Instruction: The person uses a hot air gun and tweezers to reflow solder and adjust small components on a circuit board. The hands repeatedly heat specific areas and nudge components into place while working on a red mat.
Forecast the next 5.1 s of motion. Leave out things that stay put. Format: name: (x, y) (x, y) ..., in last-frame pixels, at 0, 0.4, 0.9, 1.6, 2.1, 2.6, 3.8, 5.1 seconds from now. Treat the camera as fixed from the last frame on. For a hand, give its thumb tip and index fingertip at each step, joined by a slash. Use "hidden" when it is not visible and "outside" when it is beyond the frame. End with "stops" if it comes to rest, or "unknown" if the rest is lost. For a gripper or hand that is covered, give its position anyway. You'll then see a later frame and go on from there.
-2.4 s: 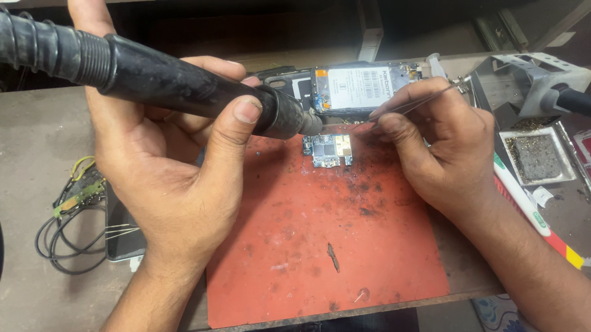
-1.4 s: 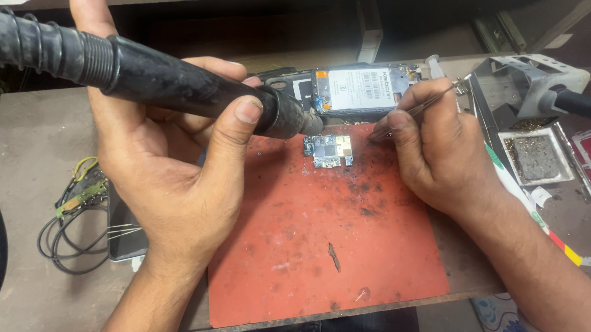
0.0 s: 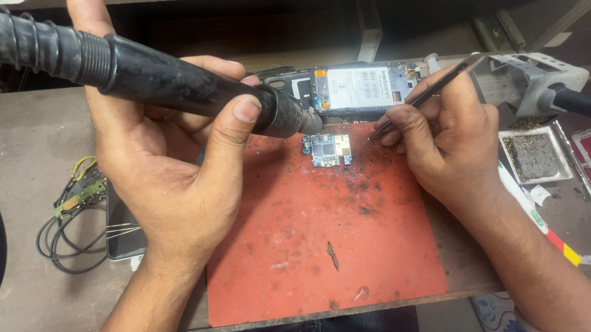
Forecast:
metal tweezers: (427, 95) (426, 95) (429, 94) (445, 81) (444, 79) (434, 86) (430, 94) (426, 86)
right hand: (393, 101)/(415, 98) (392, 102)/(414, 98) (394, 100)/(415, 98) (418, 97)/(432, 86) (409, 102)/(411, 82) (402, 113)/(405, 102) (400, 118)/(400, 104) (388, 104)/(394, 95)

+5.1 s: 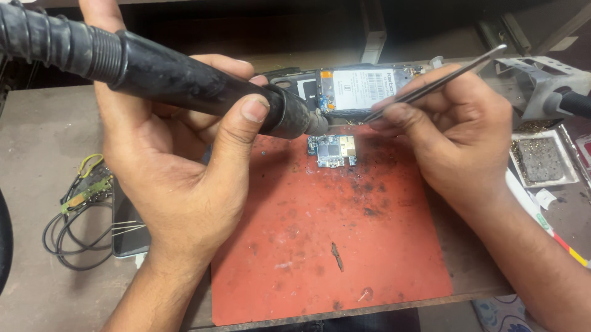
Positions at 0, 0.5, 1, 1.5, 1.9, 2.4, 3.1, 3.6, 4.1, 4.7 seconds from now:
metal tweezers: (434, 86) (397, 100) (389, 103) (385, 106) (384, 107) (382, 108) (380, 110) (379, 110) (379, 111) (384, 109)
left hand: (250, 98)/(109, 13) (251, 100)/(143, 28) (257, 86)/outside (256, 97)/(158, 26) (256, 98)/(139, 16) (257, 99)/(149, 20) (254, 97)/(160, 27) (254, 98)/(155, 24) (254, 97)/(137, 14) (256, 99)/(142, 18)
right hand: (395, 104)/(402, 94) (363, 117)/(364, 107) (353, 119)/(359, 111) (351, 122)/(357, 114) (350, 122)/(358, 113) (350, 124)/(355, 115) (348, 125)/(356, 115) (347, 126)/(354, 117) (347, 125)/(355, 117) (350, 122)/(358, 113)

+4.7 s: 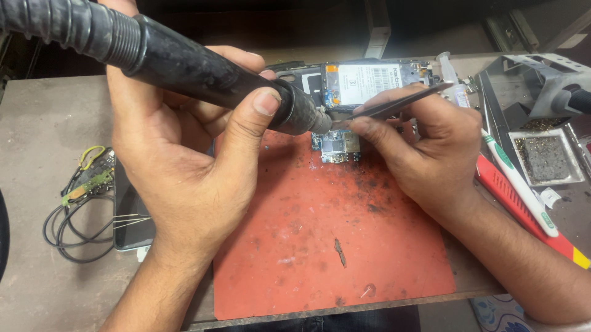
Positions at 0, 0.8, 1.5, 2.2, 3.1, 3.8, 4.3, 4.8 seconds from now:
left hand: (266, 91)/(150, 5) (264, 89)/(143, 4) (266, 90)/(146, 2) (265, 88)/(146, 2) (263, 91)/(150, 10) (263, 90)/(152, 11) (259, 94)/(173, 26) (267, 85)/(174, 18)

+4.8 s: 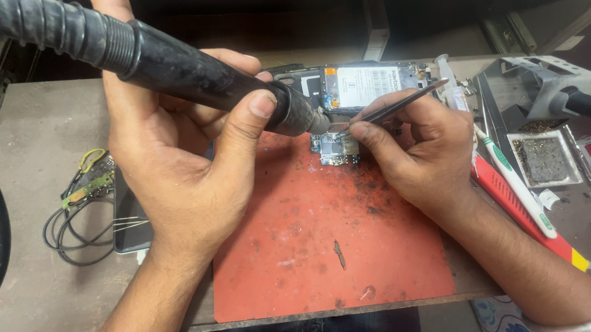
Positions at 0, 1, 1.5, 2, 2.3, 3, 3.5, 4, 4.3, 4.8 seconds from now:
metal tweezers: (392, 107) (434, 104) (430, 108) (441, 112) (436, 114) (436, 117) (435, 115) (436, 118) (433, 121) (433, 121)
left hand: (263, 87)/(170, 22) (263, 99)/(149, 14) (263, 91)/(133, 0) (263, 88)/outside (265, 88)/(124, 0) (262, 92)/(126, 5) (263, 88)/outside (260, 90)/(120, 2) stops
right hand: (356, 122)/(364, 115) (395, 116)/(403, 110) (394, 120)/(402, 111) (410, 114)/(417, 112) (399, 117)/(405, 117) (400, 119)/(404, 119) (398, 118)/(403, 116) (401, 119)/(404, 117) (393, 124)/(402, 121) (395, 121)/(400, 119)

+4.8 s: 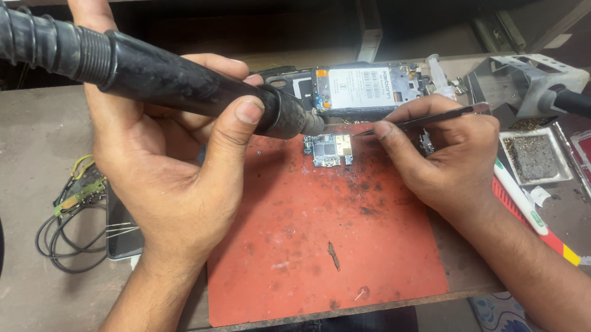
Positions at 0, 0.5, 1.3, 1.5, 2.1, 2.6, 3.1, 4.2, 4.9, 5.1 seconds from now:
black hot air gun: (180, 84) (180, 84) (184, 82) (174, 74) (176, 67) (174, 67) (173, 68) (174, 69) stops
metal tweezers: (422, 122) (422, 121) (433, 98) (434, 102) (428, 90) (422, 104) stops
left hand: (249, 93)/(103, 8) (247, 93)/(112, 7) (248, 97)/(104, 12) (247, 86)/outside (245, 86)/(156, 33) (246, 90)/(163, 41) (246, 90)/(165, 37) (241, 88)/(156, 32) (247, 89)/(163, 28) (244, 88)/(168, 36)
right hand: (384, 123)/(390, 120) (386, 123)/(392, 121) (400, 112)/(412, 95) (394, 116)/(398, 92) (399, 112)/(403, 94) (392, 123)/(394, 109) (392, 123)/(392, 109) (392, 123)/(392, 111) (393, 121)/(397, 105) (391, 121)/(395, 106)

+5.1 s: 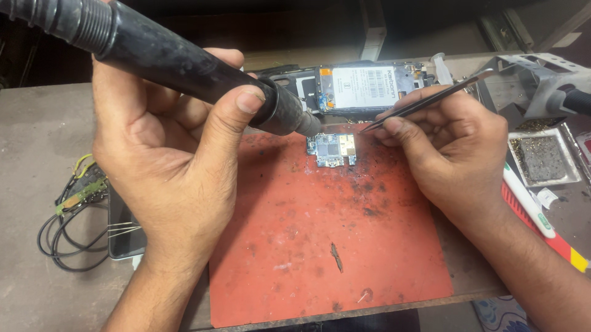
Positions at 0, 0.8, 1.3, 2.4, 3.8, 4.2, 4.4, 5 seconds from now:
black hot air gun: (180, 66) (179, 65) (179, 65) (191, 70) stops
metal tweezers: (427, 101) (427, 103) (427, 102) (404, 98) (390, 103) (385, 106) stops
left hand: (246, 84)/(170, 31) (251, 82)/(147, 14) (249, 85)/(147, 14) (252, 90)/(171, 19) (250, 89)/(169, 23) stops
right hand: (395, 119)/(398, 104) (396, 121)/(397, 105) (398, 119)/(398, 106) (373, 117)/(375, 100) (354, 118)/(358, 106) stops

